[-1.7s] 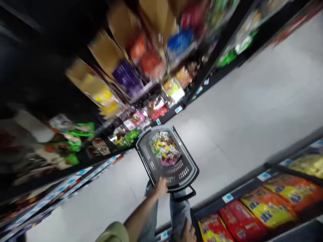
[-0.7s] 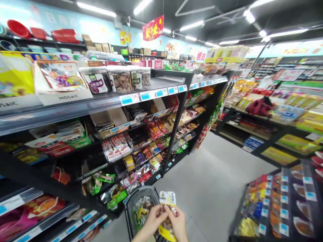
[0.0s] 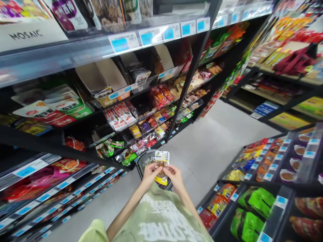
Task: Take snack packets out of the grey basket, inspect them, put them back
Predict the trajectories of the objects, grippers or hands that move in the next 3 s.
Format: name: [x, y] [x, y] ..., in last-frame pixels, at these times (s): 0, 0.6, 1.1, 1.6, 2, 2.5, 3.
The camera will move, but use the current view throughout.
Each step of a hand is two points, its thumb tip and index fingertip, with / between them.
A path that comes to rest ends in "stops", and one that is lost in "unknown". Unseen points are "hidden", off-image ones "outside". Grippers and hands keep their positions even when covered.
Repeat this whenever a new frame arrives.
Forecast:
white and yellow snack packet: [161, 167] [164, 171] [167, 169] [169, 170] [169, 170] [164, 168] [165, 170]
left hand: [163, 167]/[162, 169] [164, 171]/[163, 169] [166, 175]/[163, 168] [165, 175]/[162, 166] [166, 174]/[162, 166] [162, 175]/[165, 176] [162, 177]/[166, 172]
right hand: [163, 169]/[164, 167] [165, 171]/[165, 171] [168, 169]/[166, 166] [168, 170]/[171, 165] [168, 171]/[170, 167] [171, 169]/[168, 166] [167, 172]/[167, 168]

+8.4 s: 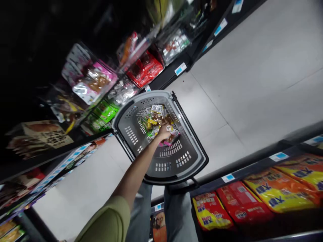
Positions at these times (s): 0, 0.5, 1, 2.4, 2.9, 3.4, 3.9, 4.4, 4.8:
white and yellow snack packet: [169, 128] outside hidden hidden hidden hidden hidden hidden hidden
left hand: [171, 132]/[173, 124] outside/[162, 229] unknown

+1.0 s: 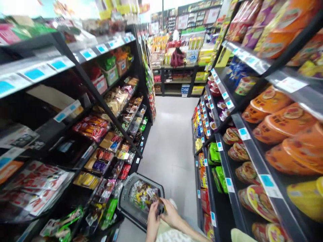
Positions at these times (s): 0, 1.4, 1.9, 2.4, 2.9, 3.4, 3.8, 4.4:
white and yellow snack packet: [160, 207] [158, 240] [164, 232] [162, 231] [165, 222] [163, 219] [165, 215] [164, 224]
right hand: [164, 217]/[159, 199] outside outside/[165, 238] [161, 238]/[159, 228] [163, 227]/[164, 224] [165, 219]/[164, 211] [166, 216]/[168, 208] [165, 223]/[167, 215]

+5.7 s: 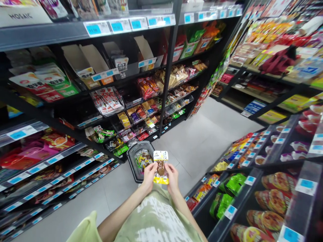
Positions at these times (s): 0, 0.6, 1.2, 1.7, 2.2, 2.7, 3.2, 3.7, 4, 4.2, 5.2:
white and yellow snack packet: [161, 167] [162, 165] [159, 159] [164, 160] [164, 162] [166, 163] [166, 162] [159, 162] [157, 159] [154, 159] [116, 157]
left hand: [158, 162]/[160, 165] [160, 164]/[158, 161] [159, 163]/[158, 160] [161, 165]/[161, 161] [162, 167]/[161, 163] [164, 167]/[162, 162] [163, 170]/[160, 159] [160, 167]/[160, 160] [156, 163]/[156, 160] [152, 162]/[153, 160] [116, 154]/[116, 156]
right hand: [165, 164]/[165, 166] [166, 162]/[165, 164] [164, 162]/[166, 160] [163, 163]/[165, 164] [163, 164]/[166, 166] [165, 164]/[167, 167] [166, 163]/[168, 166] [163, 164]/[162, 161] [160, 163]/[164, 159] [153, 162]/[154, 160] [138, 174]/[140, 177]

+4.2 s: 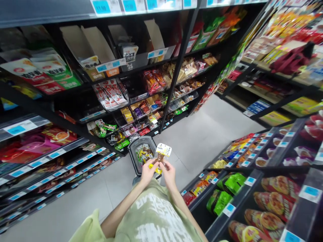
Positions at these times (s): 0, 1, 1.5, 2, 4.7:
white and yellow snack packet: [160, 158] [118, 153] hidden hidden hidden
left hand: [158, 161]/[159, 159] [118, 150]/[119, 151] unknown
right hand: [160, 162]/[160, 159] [142, 172]/[144, 174] [141, 180]/[142, 182] [148, 185]/[147, 187] unknown

